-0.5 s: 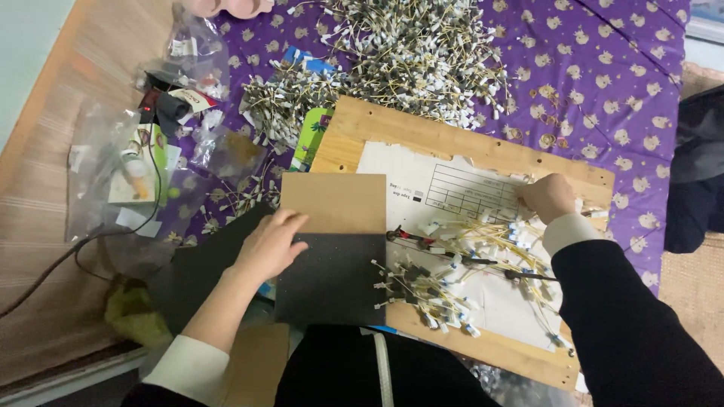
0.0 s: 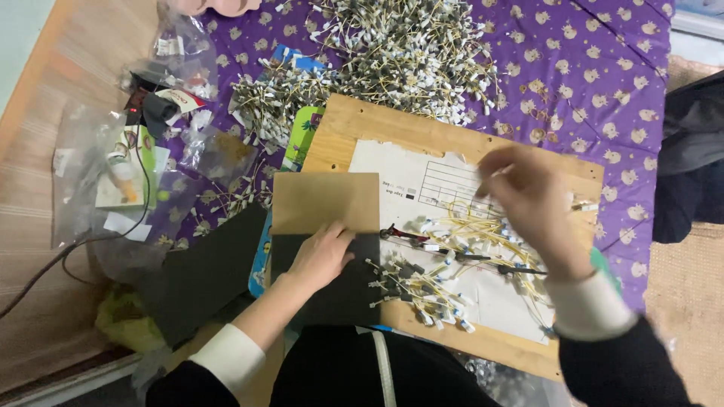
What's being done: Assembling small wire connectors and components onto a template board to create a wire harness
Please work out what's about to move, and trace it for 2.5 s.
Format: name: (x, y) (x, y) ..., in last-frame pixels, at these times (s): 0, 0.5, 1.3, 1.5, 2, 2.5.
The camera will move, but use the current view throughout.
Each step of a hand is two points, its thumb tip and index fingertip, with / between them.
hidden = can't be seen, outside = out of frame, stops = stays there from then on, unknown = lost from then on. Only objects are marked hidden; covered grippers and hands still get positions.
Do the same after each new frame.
yellow wire with white connectors: (482, 192) (397, 235) (403, 240) (404, 238) (405, 235) (399, 245)
small dark gray foam tape strip: hidden (358, 239) (395, 248) (397, 243) (405, 227) (404, 245)
left hand: (350, 256)/(351, 236) (357, 246)/(349, 240) (401, 246)/(397, 247) (406, 238)/(399, 244) (373, 210)/(404, 234) (398, 254)/(402, 218)
right hand: (486, 180)/(476, 165) (405, 237)/(407, 235) (417, 242)/(417, 234) (417, 245)/(416, 235) (418, 245)/(416, 243) (421, 255)/(418, 253)

